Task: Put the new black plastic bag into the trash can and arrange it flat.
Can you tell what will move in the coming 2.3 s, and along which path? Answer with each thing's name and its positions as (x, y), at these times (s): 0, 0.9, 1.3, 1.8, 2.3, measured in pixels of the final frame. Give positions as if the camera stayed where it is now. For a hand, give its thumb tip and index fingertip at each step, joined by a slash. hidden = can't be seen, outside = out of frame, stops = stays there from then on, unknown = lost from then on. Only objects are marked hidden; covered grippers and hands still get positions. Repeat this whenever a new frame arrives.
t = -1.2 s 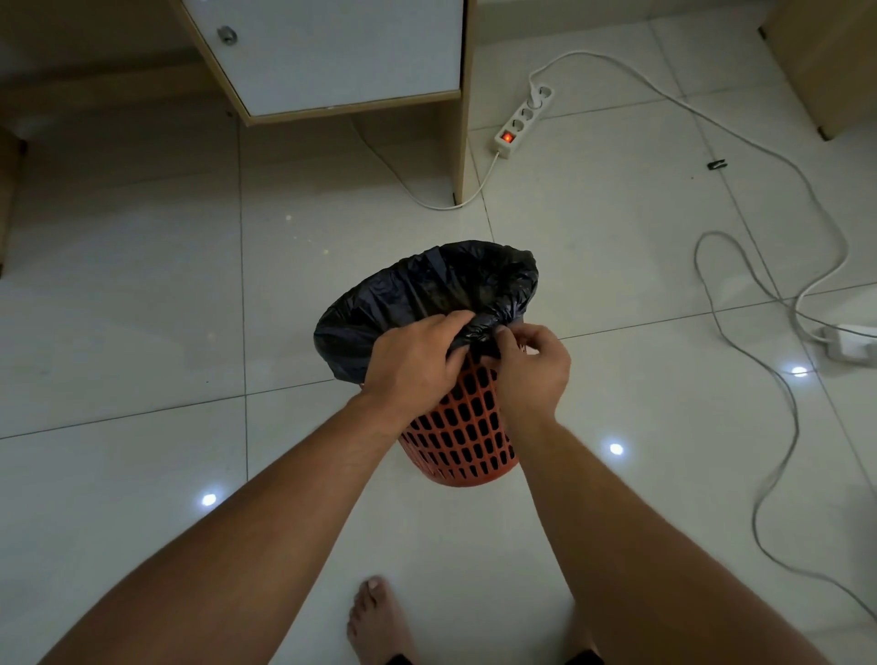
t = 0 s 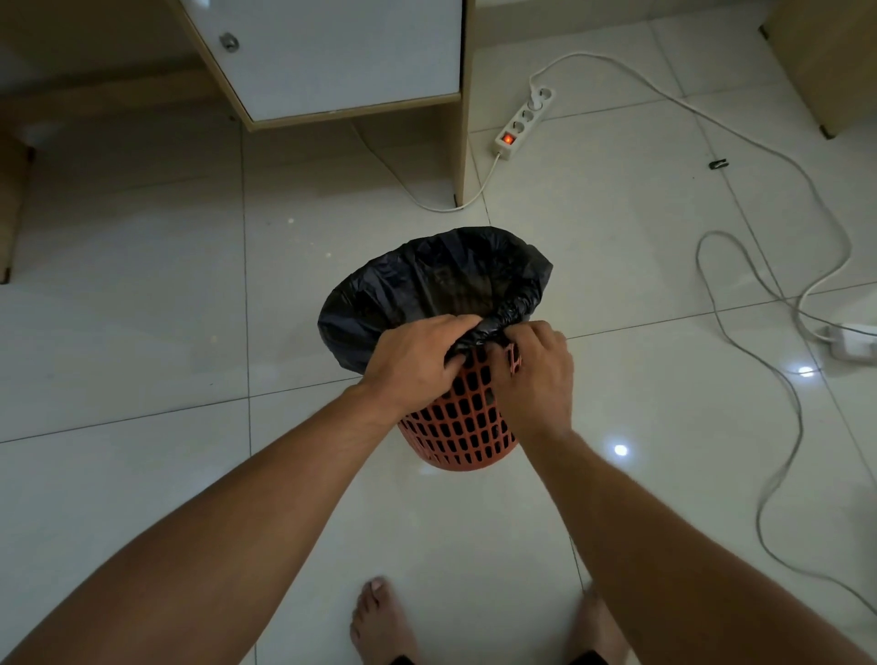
red mesh trash can: (459, 409) (462, 410) (471, 418) (492, 432) (474, 384)
black plastic bag: (436, 289) (438, 288) (451, 297) (450, 311) (472, 366)
left hand: (463, 352)/(476, 310) (473, 351)/(486, 309) (487, 360)/(501, 322) (510, 398)/(515, 340) (360, 369)/(327, 355)
right hand: (497, 345)/(500, 338) (500, 345)/(498, 333) (520, 350)/(508, 356) (527, 354)/(530, 357) (585, 336)/(585, 325)

